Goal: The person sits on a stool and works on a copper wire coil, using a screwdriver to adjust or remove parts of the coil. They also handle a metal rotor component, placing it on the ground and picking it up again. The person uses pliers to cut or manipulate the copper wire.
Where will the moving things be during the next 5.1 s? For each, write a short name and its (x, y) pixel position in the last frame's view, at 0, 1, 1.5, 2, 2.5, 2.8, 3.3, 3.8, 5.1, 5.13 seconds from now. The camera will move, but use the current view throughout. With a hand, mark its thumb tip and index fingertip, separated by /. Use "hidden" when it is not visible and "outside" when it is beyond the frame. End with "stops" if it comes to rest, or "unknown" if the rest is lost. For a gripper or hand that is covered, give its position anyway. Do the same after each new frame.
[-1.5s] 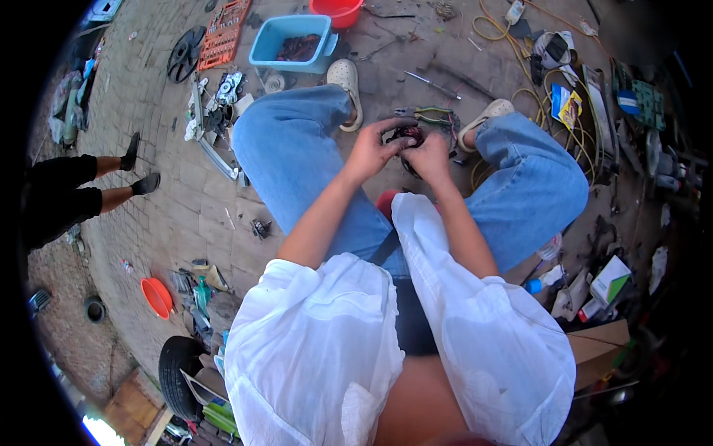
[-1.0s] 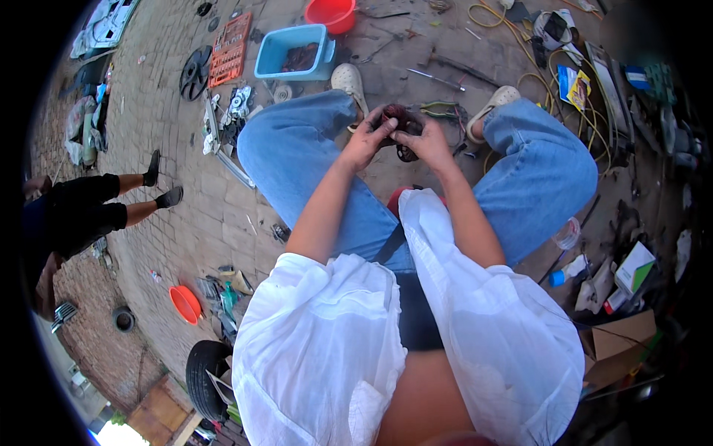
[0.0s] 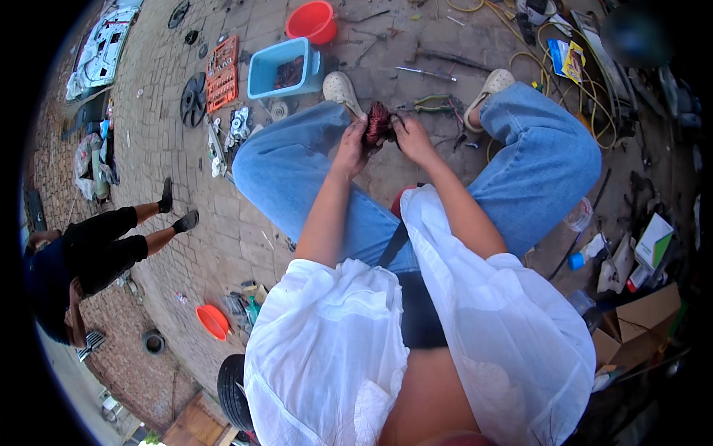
copper wire coil: (378, 123) (387, 122) (384, 121) (382, 127) (385, 127) (392, 133) (411, 152) (399, 140) (377, 76) (376, 74)
round slotted metal rotor: (386, 150) (386, 150) (386, 150) (386, 150) (386, 150) (386, 150) (386, 150) (386, 150) (383, 127) (385, 125)
left hand: (364, 114)/(382, 121) (384, 119)/(390, 112) (376, 114)/(385, 110) (369, 115)/(379, 117) (371, 113)/(387, 122) (383, 114)/(397, 126) (417, 160)/(416, 149) (410, 141)/(403, 139) (371, 57)/(382, 74) (370, 55)/(382, 72)
right hand: (392, 119)/(393, 115) (397, 118)/(400, 113) (393, 135)/(391, 135) (388, 144)/(387, 145) (397, 148)/(392, 148) (420, 140)/(420, 134) (416, 144)/(424, 138) (412, 122)/(422, 138) (400, 122)/(401, 116) (401, 124)/(405, 113)

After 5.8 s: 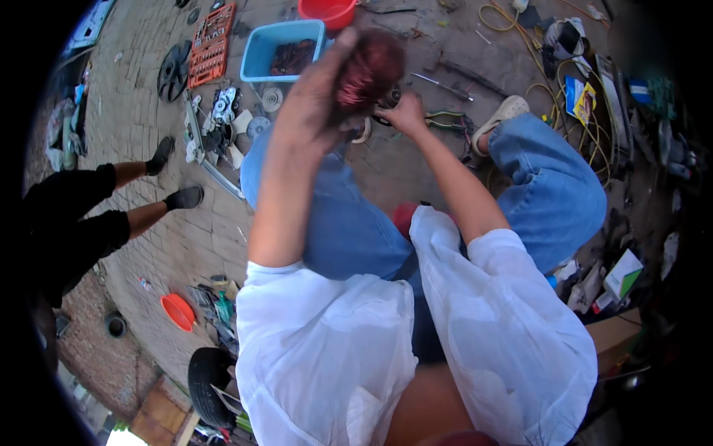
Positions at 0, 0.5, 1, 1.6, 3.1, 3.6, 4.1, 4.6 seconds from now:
copper wire coil: (368, 72) (327, 28) (302, 69) (303, 81) (359, 83) (377, 101) (375, 115) (384, 135)
round slotted metal rotor: (387, 104) (378, 72) (370, 60) stops
green and yellow handled pliers: (444, 119) (444, 119) (444, 119) (430, 119) (377, 83) (377, 84) (381, 91) (383, 88)
left hand: (343, 35)/(367, 47) (315, 4)/(333, 20) (279, 51)/(306, 57) (280, 64)/(308, 68) (356, 73)/(373, 82) (375, 95)/(387, 102) (376, 105)/(386, 118) (393, 121)/(393, 145)
right hand: (373, 110)/(394, 85) (366, 84)/(392, 67) (368, 74)/(381, 54) (444, 135)/(454, 117) (379, 97)/(384, 107) (379, 99)/(382, 107) (384, 106)/(387, 113) (389, 103)/(389, 110)

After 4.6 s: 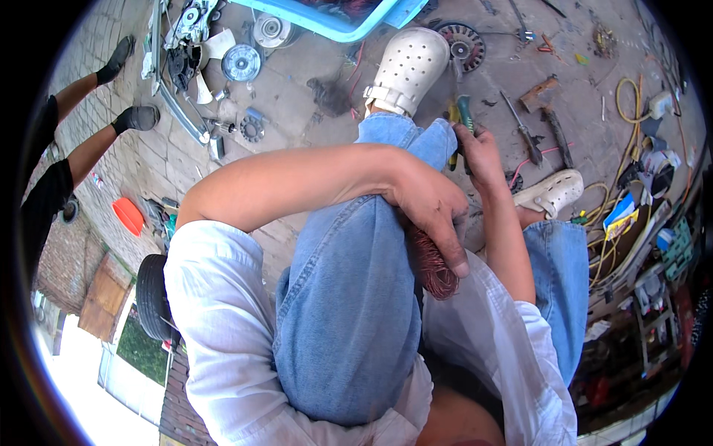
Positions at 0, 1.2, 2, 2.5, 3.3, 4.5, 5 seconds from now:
copper wire coil: (433, 262) (434, 261) (430, 260) (431, 260) outside outside outside
green and yellow handled pliers: (461, 107) (470, 104) (460, 105) (477, 117) (474, 256) stops
left hand: (459, 275)/(435, 269) (464, 275)/(442, 275) (459, 277)/(431, 275) (461, 274)/(440, 272) outside outside outside
right hand: (453, 124)/(446, 129) (458, 105)/(460, 125) (449, 103)/(449, 122) (463, 122)/(465, 134) (446, 396)/(441, 421) outside outside

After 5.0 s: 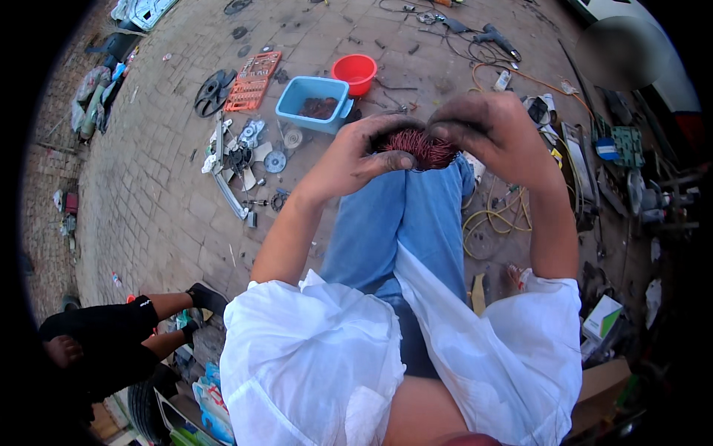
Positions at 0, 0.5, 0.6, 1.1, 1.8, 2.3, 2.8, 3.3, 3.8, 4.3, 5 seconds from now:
copper wire coil: (416, 147) (401, 138) (391, 120) (384, 119) (413, 155) (371, 132) (407, 166) (410, 193) (405, 195) (390, 155) (378, 172)
left hand: (415, 166)/(418, 126) (383, 159)/(401, 122) (381, 154)/(400, 115) (388, 143)/(382, 109) (403, 186)/(408, 133) (347, 148)/(387, 136) (373, 181)/(415, 167) (387, 210)/(413, 193) (387, 193)/(412, 206) (378, 152)/(399, 168) (384, 177)/(380, 169)
right hand: (444, 134)/(440, 122) (415, 107)/(411, 103) (414, 111)/(411, 107) (426, 149)/(426, 144) (414, 122)/(409, 113) (406, 157)/(406, 132) (426, 187)/(391, 125) (418, 210)/(406, 166) (401, 210)/(404, 174) (390, 170)/(392, 143) (429, 192)/(436, 192)

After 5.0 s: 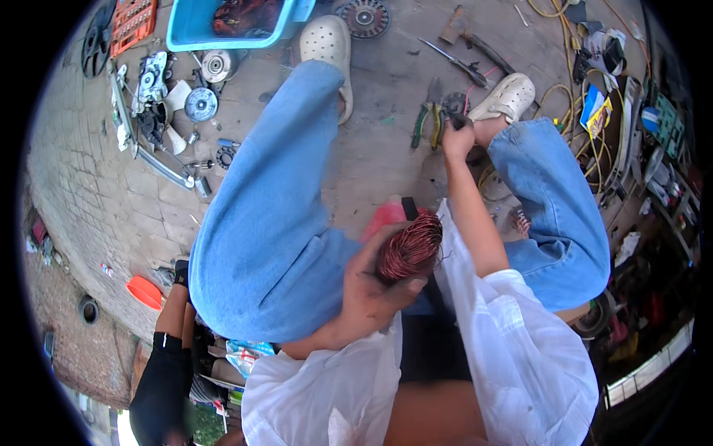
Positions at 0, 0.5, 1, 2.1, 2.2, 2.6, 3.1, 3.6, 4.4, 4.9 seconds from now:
copper wire coil: (409, 248) (417, 246) (426, 236) (431, 237) (432, 237) (426, 234) (425, 227) (430, 224) (454, 245) (446, 254)
black-handled screwdriver: (456, 62) (456, 62) (449, 57) (397, 36) (402, 39) (398, 47) (403, 51) (402, 43) (392, 34) (388, 12)
left hand: (424, 284)/(409, 225) (432, 274)/(416, 222) (441, 268)/(424, 212) (445, 268)/(432, 217) (446, 269)/(434, 218) (441, 264)/(425, 211) (443, 258)/(422, 204) (449, 253)/(428, 206) (470, 276)/(455, 225) (461, 289)/(450, 236)
right hand: (447, 118)/(456, 117) (451, 98)/(466, 92) (469, 77)/(478, 65) (429, 47)/(437, 46) (429, 48)/(438, 55) (418, 55)/(423, 72) (423, 54)/(427, 76) (418, 46)/(425, 65) (402, 37)/(427, 64) (394, 16)/(424, 17)

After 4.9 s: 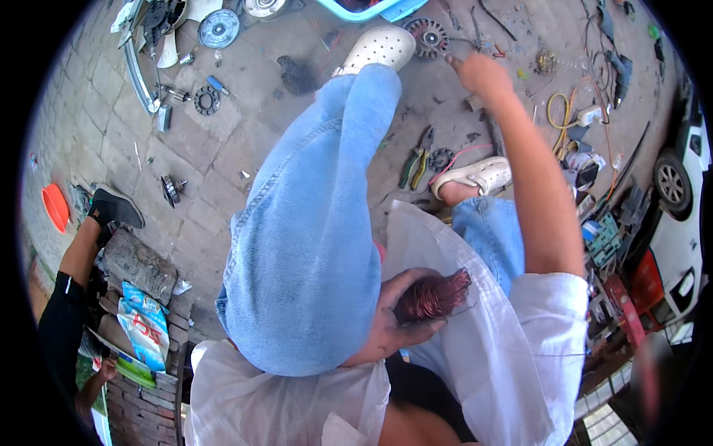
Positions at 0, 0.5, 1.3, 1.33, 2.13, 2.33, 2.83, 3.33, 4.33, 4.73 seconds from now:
copper wire coil: (432, 297) (427, 284) (412, 281) (413, 281) (403, 264) (399, 245) (421, 242) (405, 254) (358, 317) (342, 308)
round slotted metal rotor: (427, 39) (427, 39) (438, 50) (437, 50) (462, 86) (471, 112) (433, 132) (405, 148) stops
black-handled screwdriver: (450, 59) hidden hidden hidden (449, 135) (449, 135) (449, 135) (449, 135) hidden hidden
left hand: (440, 328)/(438, 281) (437, 318)/(430, 267) (429, 313)/(412, 258) (430, 313)/(412, 258) (417, 293)/(409, 242) (414, 272)/(409, 230) (431, 267)/(425, 233) (406, 283)/(410, 239) (366, 439)/(348, 236) (341, 442)/(344, 211)
right hand: (449, 63)/(468, 78) (423, 78)/(436, 73) (453, 55)/(459, 57) (456, 55)/(463, 57) (520, 130)/(516, 124) (586, 197)/(585, 188) (622, 397)/(635, 380) (559, 301)/(559, 287) (439, 2)/(444, 9) (504, 41)/(494, 34)

